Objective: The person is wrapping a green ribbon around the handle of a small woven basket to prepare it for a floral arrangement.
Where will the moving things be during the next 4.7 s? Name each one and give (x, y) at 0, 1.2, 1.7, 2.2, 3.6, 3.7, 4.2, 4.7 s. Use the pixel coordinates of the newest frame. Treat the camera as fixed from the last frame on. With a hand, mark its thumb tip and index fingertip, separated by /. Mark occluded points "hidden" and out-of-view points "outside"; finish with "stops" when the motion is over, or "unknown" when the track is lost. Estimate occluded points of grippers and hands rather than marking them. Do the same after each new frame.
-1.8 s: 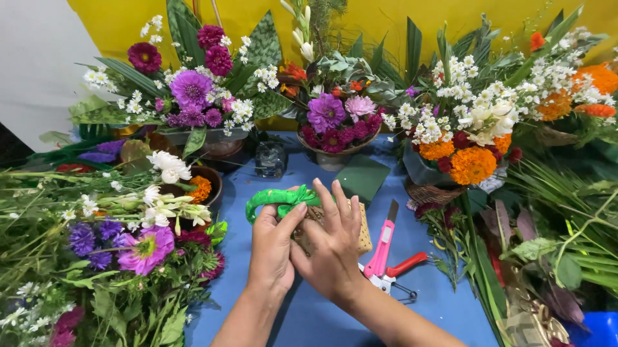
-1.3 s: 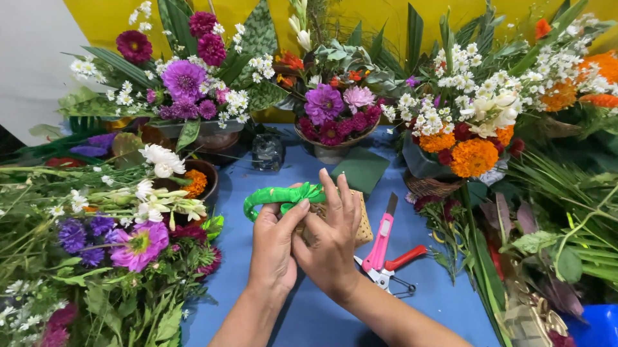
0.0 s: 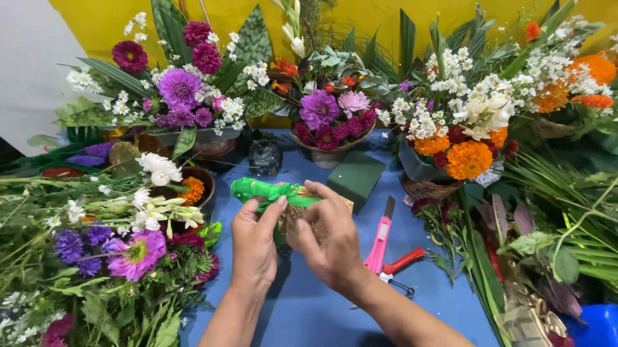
small woven basket: (307, 217) (326, 255) (325, 263) (333, 272) (338, 279) (337, 280) (335, 266) (320, 250)
green satin ribbon: (276, 193) (304, 200) (307, 198) (313, 204) (312, 206) (311, 207) (312, 206) (300, 195)
left hand: (285, 198)/(282, 186) (312, 209)/(315, 202) (328, 217)/(327, 220) (328, 217)/(334, 219) (323, 222)/(329, 220) (323, 222)/(331, 216) (319, 217)/(323, 208) (304, 209)/(290, 193)
right hand: (302, 222)/(307, 221) (333, 195)/(327, 191) (320, 213)/(317, 205) (328, 206)/(326, 208) (324, 211)/(322, 213) (324, 211)/(321, 213) (337, 195)/(325, 191) (322, 205)/(320, 197)

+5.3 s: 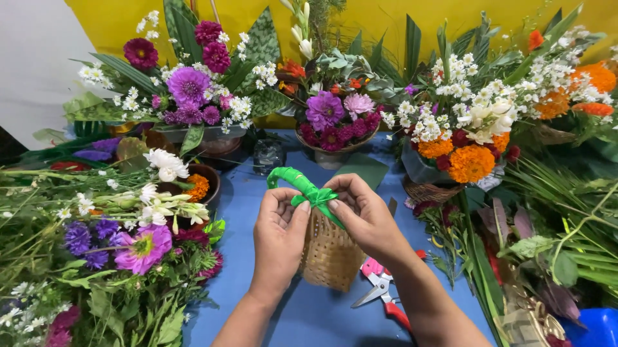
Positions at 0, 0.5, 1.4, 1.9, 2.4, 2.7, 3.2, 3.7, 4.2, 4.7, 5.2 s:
left hand: (306, 204)/(299, 197) (308, 208)/(304, 201) (304, 209)/(307, 203) (306, 209)/(306, 209) (307, 209)/(306, 211) (305, 208)/(306, 213) (295, 202)/(297, 202) (312, 211)/(293, 193) (319, 219)/(301, 195) (300, 207)/(283, 187) (301, 207)/(283, 186)
right hand: (331, 202)/(325, 191) (325, 206)/(326, 196) (322, 204)/(322, 196) (316, 209)/(315, 199) (319, 213)/(321, 207) (320, 214)/(323, 208) (328, 208)/(331, 197) (330, 203)/(325, 201) (333, 207)/(330, 201) (326, 207)/(319, 190) (325, 206)/(321, 195)

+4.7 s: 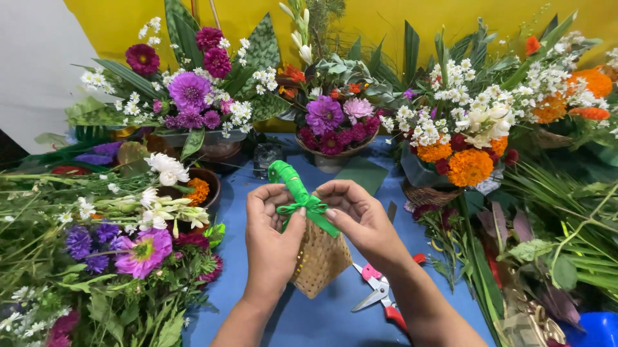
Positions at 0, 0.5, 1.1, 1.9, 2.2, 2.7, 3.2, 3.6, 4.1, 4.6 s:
small woven basket: (319, 249) (323, 252) (321, 259) (329, 257) (327, 256) (325, 245) (321, 245) (313, 243) (311, 236) (307, 241)
green satin ribbon: (301, 198) (303, 199) (305, 201) (308, 197) (311, 195) (308, 194) (300, 198) (293, 196) (290, 198) (288, 197)
left hand: (301, 211)/(284, 191) (302, 211)/(283, 190) (305, 213)/(287, 192) (309, 210)/(306, 211) (308, 211)/(303, 206) (312, 213)/(303, 207) (312, 213)/(310, 196) (306, 209)/(303, 200) (308, 209)/(304, 203) (299, 206)/(294, 209)
right hand: (326, 211)/(320, 194) (325, 210)/(322, 199) (332, 205)/(332, 201) (321, 213)/(325, 189) (328, 208)/(325, 188) (326, 208)/(328, 184) (320, 213)/(323, 186) (295, 240)/(311, 232) (302, 226)/(310, 224) (305, 229)/(310, 234)

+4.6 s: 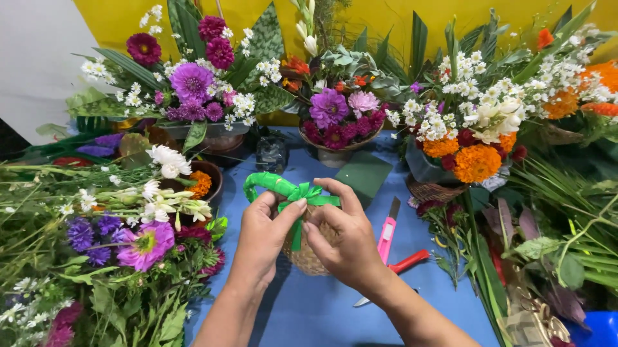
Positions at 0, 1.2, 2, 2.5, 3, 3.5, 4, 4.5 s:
small woven basket: (311, 236) (309, 239) (317, 251) (316, 252) (316, 253) (315, 256) (318, 257) (309, 254)
green satin ribbon: (292, 192) (292, 191) (306, 193) (300, 191) (296, 191) (306, 196) (317, 199) (318, 197)
left hand: (303, 201)/(297, 204) (302, 204)/(300, 207) (313, 204)/(313, 203) (306, 200)/(309, 201) (304, 197)/(304, 198) (314, 207)/(312, 209) (327, 216)/(316, 223) (334, 214)/(321, 225)
right hand: (309, 224)/(314, 230) (314, 224)/(319, 227) (326, 203)/(327, 202) (327, 202)/(326, 197) (318, 218)/(324, 224) (336, 197)/(332, 201) (332, 203)/(332, 206) (335, 208)/(324, 195)

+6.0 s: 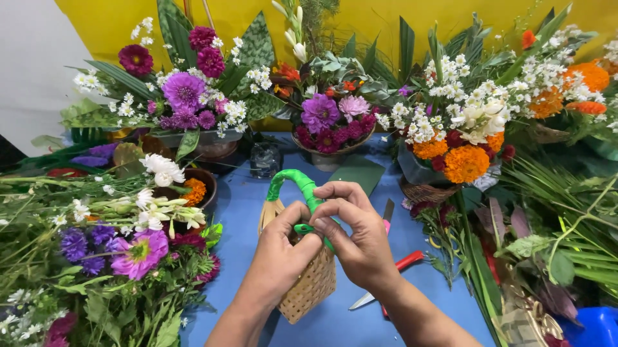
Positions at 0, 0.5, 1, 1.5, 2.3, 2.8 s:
small woven basket: (303, 265) (310, 240) (310, 240) (308, 243) (307, 226) (310, 222)
green satin ribbon: (310, 199) (307, 195) (306, 193) (298, 192) (313, 195) (317, 198)
left hand: (316, 233)/(307, 236) (312, 215)/(313, 201) (302, 212)/(301, 210) (303, 219)/(300, 220) (298, 212)/(301, 217) (298, 212)/(299, 213)
right hand: (319, 218)/(314, 223) (320, 211)/(323, 205) (322, 203)/(320, 199) (319, 208)/(317, 204) (321, 211)/(321, 213) (326, 211)/(326, 212)

